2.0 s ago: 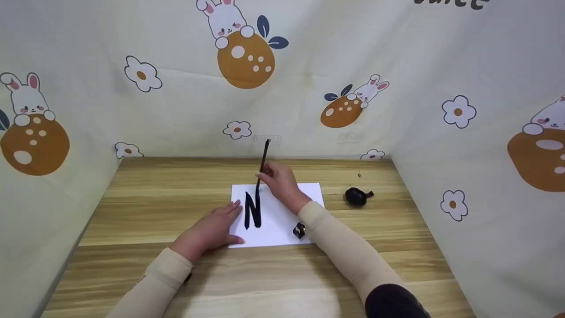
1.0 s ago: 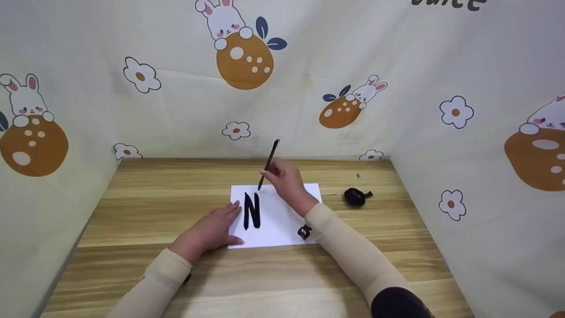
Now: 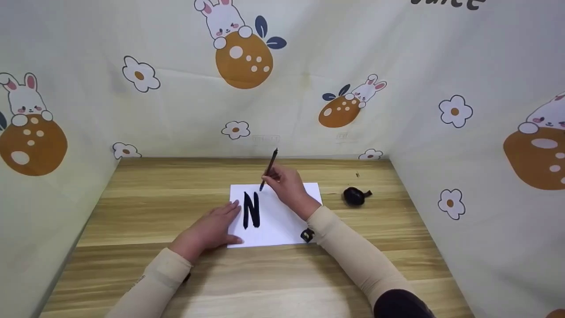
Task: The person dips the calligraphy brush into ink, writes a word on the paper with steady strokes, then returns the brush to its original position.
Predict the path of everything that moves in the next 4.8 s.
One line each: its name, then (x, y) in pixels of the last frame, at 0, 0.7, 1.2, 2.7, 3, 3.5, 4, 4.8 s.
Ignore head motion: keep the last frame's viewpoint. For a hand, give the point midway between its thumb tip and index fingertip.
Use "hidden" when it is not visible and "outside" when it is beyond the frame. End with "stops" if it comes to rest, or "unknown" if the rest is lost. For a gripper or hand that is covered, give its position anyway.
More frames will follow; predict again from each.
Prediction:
black calligraphy brush: (268, 170) (269, 173) (270, 175) (273, 183) (274, 185) (275, 188) (276, 192) (276, 195)
right hand: (259, 179) (260, 183) (261, 185) (265, 195) (265, 198) (266, 202) (267, 206) (268, 211)

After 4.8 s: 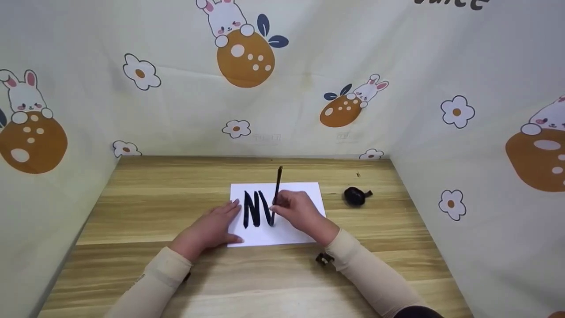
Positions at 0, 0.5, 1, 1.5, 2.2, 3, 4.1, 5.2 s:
black calligraphy brush: (276, 194) (280, 191) (284, 187) (284, 185) (283, 180) (283, 173) (285, 166) (288, 163)
right hand: (268, 210) (271, 207) (274, 201) (274, 197) (273, 193) (274, 187) (277, 176) (280, 172)

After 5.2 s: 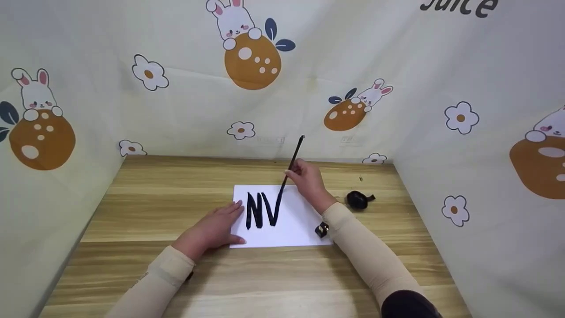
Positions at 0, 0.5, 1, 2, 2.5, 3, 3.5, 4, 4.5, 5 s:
black calligraphy brush: (291, 165) (298, 163) (296, 166) (294, 170) (294, 173) (295, 175) (294, 178) (294, 181) (294, 183) (293, 186)
right hand: (284, 175) (289, 173) (287, 175) (285, 179) (285, 181) (285, 185) (285, 190) (285, 194) (285, 197) (285, 200)

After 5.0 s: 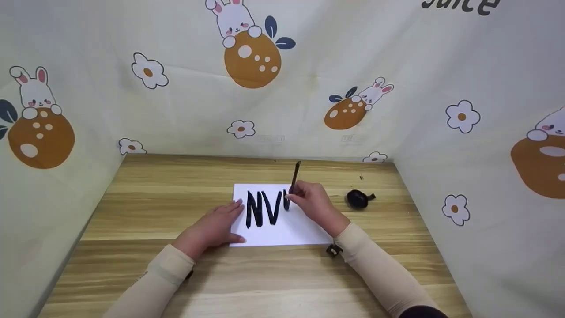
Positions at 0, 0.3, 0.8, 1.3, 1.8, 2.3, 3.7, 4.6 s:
black calligraphy brush: (293, 185) (294, 187) (294, 191) (293, 195) (293, 199) (294, 202) (304, 179) (301, 186)
right hand: (285, 199) (285, 201) (286, 206) (286, 211) (287, 215) (287, 217) (293, 188) (291, 197)

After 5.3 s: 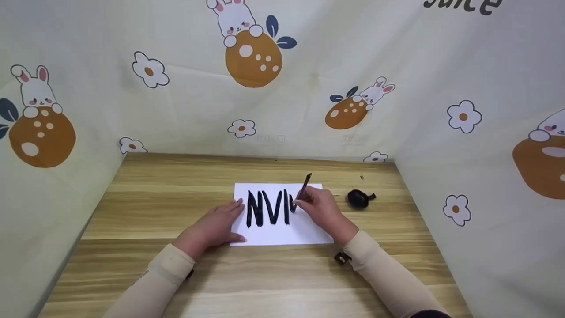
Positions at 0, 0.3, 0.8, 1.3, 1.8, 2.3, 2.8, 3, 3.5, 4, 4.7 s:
black calligraphy brush: (302, 192) (302, 194) (302, 197) (302, 199) (309, 191) (318, 174) (318, 174) (317, 175) (315, 175) (318, 175) (319, 179)
right hand: (292, 204) (292, 206) (292, 209) (292, 211) (298, 201) (304, 181) (304, 182) (304, 182) (302, 183) (304, 184) (307, 188)

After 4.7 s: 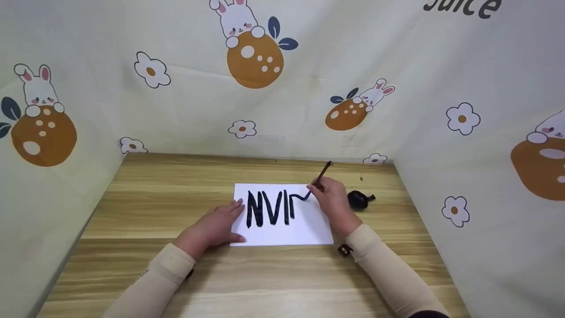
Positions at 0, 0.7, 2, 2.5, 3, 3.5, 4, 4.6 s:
black calligraphy brush: (319, 179) (318, 185) (302, 191) (297, 191) (297, 189) (304, 185) (323, 176) (327, 176)
right hand: (306, 189) (306, 195) (294, 205) (288, 205) (287, 203) (290, 199) (308, 189) (313, 183)

